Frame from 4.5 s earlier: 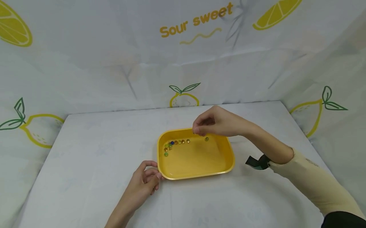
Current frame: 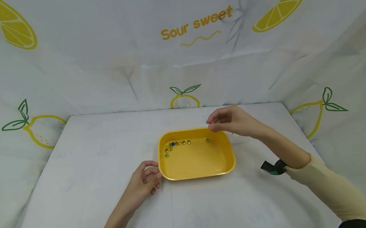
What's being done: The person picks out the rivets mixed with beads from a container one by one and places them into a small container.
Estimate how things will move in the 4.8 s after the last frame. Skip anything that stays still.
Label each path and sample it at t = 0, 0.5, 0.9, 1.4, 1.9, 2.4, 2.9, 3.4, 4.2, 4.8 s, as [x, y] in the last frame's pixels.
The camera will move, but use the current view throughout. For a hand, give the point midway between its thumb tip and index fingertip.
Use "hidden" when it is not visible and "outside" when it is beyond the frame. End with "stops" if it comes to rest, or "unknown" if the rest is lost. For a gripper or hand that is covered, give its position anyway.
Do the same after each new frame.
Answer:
right hand: [214, 127] [197, 137] [190, 140] [184, 143] [176, 148] [174, 149] [174, 151] [176, 151] [177, 154] [182, 157]

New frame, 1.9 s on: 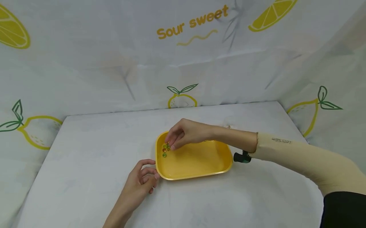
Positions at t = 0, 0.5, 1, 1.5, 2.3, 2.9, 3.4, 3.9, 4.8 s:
small gold rivet: [169, 150] hidden hidden hidden hidden hidden hidden [172, 152] [174, 144]
right hand: [173, 147] [171, 149] [171, 151] [173, 151] [174, 154] [179, 157] [179, 156] [178, 153] [180, 146]

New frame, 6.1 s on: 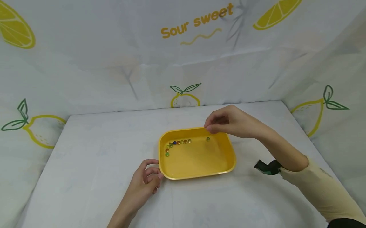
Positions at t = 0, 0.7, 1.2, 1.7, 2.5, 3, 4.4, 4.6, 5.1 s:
small gold rivet: [205, 129] [222, 122] [232, 119] [236, 120] [237, 123] [236, 124] hidden hidden hidden
right hand: [212, 131] [230, 125] [239, 123] [243, 123] [243, 124] [243, 125] [239, 124] [237, 123] [228, 123]

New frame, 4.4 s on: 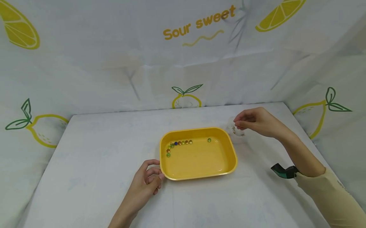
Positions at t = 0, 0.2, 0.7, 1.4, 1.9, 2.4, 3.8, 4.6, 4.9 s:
right hand: [241, 125] [238, 125] [229, 124] [218, 126] [203, 130] [189, 135] [177, 146] [179, 149] [181, 152]

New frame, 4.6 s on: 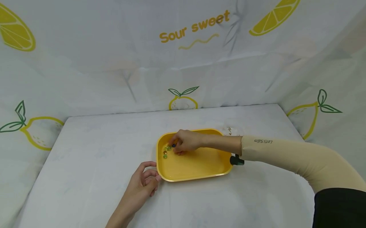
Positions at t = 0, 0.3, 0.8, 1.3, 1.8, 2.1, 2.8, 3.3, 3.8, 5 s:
small gold rivet: hidden hidden hidden hidden hidden hidden [181, 156] [180, 153] [181, 146] [205, 132]
right hand: [175, 150] [178, 153] [183, 156] [184, 153] [185, 154] [185, 156] [186, 157] [186, 155] [187, 148] [211, 134]

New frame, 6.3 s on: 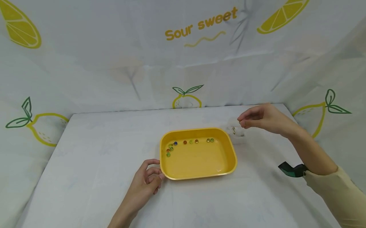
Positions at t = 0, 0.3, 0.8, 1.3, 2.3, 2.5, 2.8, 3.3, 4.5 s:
right hand: [245, 124] [246, 124] [246, 126] [245, 126] [246, 127] [246, 126] [246, 126] [243, 126] [221, 124]

